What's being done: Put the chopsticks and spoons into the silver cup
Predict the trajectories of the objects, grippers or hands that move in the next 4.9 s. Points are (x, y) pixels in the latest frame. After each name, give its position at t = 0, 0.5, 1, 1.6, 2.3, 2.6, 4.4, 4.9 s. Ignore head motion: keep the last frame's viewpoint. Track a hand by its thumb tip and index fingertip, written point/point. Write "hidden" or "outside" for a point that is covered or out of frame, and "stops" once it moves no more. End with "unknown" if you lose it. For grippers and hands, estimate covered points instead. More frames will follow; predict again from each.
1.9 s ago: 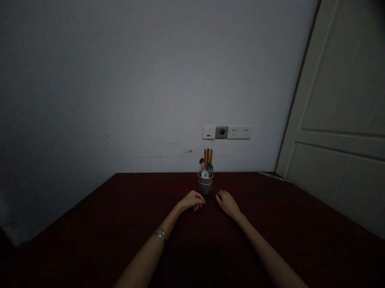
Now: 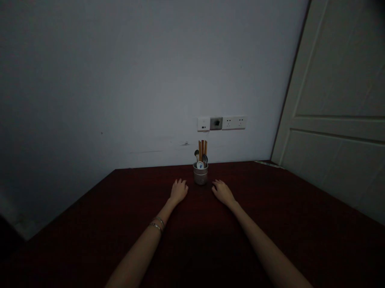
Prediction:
silver cup: (201, 174) (201, 174) (201, 174) (200, 174) (156, 175) (130, 181) (112, 192) (111, 193)
shorter metal spoon: (205, 159) (205, 159) (205, 159) (204, 159) (160, 158) (133, 162) (107, 174) (106, 176)
long-handled metal spoon: (197, 154) (197, 154) (197, 155) (196, 154) (152, 154) (122, 161) (99, 173) (99, 174)
white ceramic spoon: (200, 166) (200, 166) (200, 165) (200, 165) (155, 164) (128, 171) (104, 184) (104, 186)
left hand: (187, 186)/(186, 181) (188, 184)/(186, 178) (205, 174)/(196, 163) (205, 172)/(196, 164) (160, 171)/(151, 164) (135, 176)/(125, 172) (119, 192)/(103, 183) (111, 212)/(104, 196)

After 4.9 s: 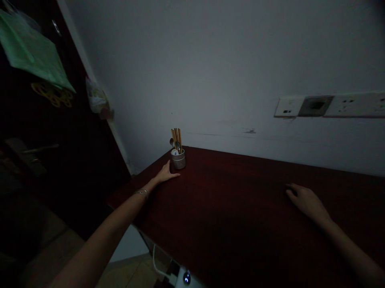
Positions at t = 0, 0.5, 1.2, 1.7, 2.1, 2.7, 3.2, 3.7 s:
shorter metal spoon: (177, 146) (177, 146) (177, 146) (177, 147) (177, 145) (197, 142) (197, 151) (197, 152)
left hand: (178, 174)/(173, 160) (179, 175)/(174, 163) (180, 176)/(175, 164) (180, 176)/(175, 164) (180, 176)/(175, 164) (176, 172)/(172, 163) (185, 136)/(184, 140) (200, 150)/(199, 155)
right hand: (286, 190)/(285, 186) (286, 190)/(284, 188) (199, 146)/(198, 146) (179, 146)/(180, 147) (180, 140)/(180, 143) (204, 134)/(204, 138) (202, 143)/(201, 146) (199, 146)/(199, 148)

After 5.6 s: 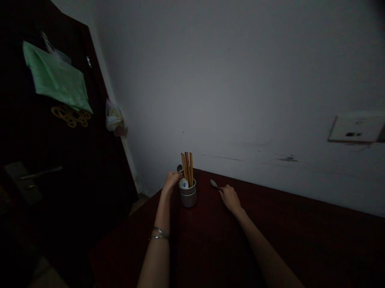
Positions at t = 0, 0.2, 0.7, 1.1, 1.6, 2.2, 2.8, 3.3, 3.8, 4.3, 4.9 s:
long-handled metal spoon: (181, 171) (181, 171) (181, 171) (175, 159) (199, 162) (220, 174) (213, 191) (205, 206) stops
white ceramic spoon: (183, 184) (183, 184) (183, 184) (183, 184) (183, 184) (183, 184) (184, 184) (184, 184) (184, 183) (185, 176) (199, 164)
right hand: (220, 191)/(219, 190) (220, 191)/(220, 189) (221, 190)/(219, 187) (226, 179)/(222, 177) (199, 167)/(195, 161) (219, 174)/(219, 176) unknown

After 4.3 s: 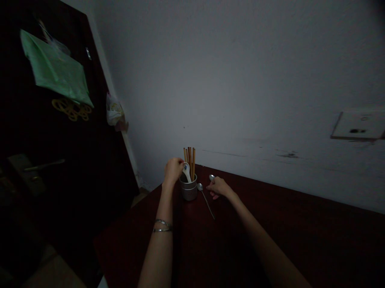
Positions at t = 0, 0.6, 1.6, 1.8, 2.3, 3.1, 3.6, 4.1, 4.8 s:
long-handled metal spoon: (206, 200) (206, 200) (206, 200) (206, 200) (204, 198) (207, 202) (198, 222) (196, 223) (196, 225)
white ceramic spoon: (186, 170) (203, 158) (210, 149) (216, 150) (234, 173) (234, 180) (234, 181) (236, 182) (238, 185)
left hand: (184, 163)/(185, 163) (191, 146)/(193, 146) (195, 144)/(193, 138) (200, 145)/(199, 148) (212, 200)/(209, 201) (208, 203)/(206, 201) (199, 222)/(196, 224) (197, 224)/(193, 225) (194, 179)/(190, 180)
right hand: (207, 189)/(210, 189) (212, 152)/(208, 152) (214, 158)/(209, 156) (221, 157)/(217, 154) (237, 179)/(236, 181) (237, 184)/(237, 186) (237, 184)/(237, 184) unknown

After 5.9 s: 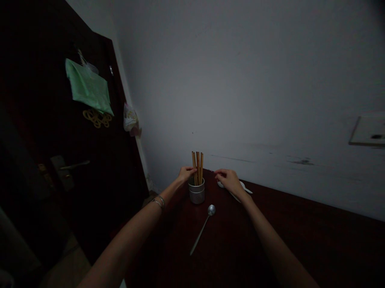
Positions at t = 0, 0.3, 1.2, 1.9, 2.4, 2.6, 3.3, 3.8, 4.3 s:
wooden chopstick: (194, 166) (191, 155) (203, 152) (165, 203) (168, 214) stops
wooden chopstick: (196, 166) (193, 156) (210, 156) (224, 202) stops
wooden chopstick: hidden hidden hidden hidden hidden hidden hidden (196, 167) (193, 151)
wooden chopstick: hidden hidden hidden hidden hidden hidden hidden (198, 167) (195, 151)
left hand: (198, 169)/(197, 171) (194, 154)/(194, 156) (207, 145)/(207, 148) (172, 198)/(170, 197) (181, 210)/(174, 207) (180, 208)/(173, 207) (201, 167)/(198, 165) (200, 171)/(200, 173) (196, 150)/(197, 150)
right hand: (219, 176)/(213, 174) (220, 173)/(214, 171) (208, 167)/(209, 165) (228, 206)/(228, 205) (228, 208)/(228, 206) (227, 207)/(228, 207) (226, 187)/(224, 188) (224, 186)/(223, 187) (225, 180)/(223, 182)

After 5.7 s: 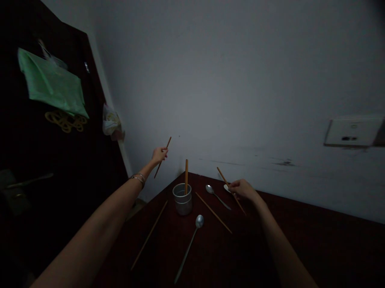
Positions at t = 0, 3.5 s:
wooden chopstick: (162, 158) (177, 194)
wooden chopstick: (232, 191) (232, 208)
left hand: (168, 151)/(168, 150) (184, 164)/(185, 166)

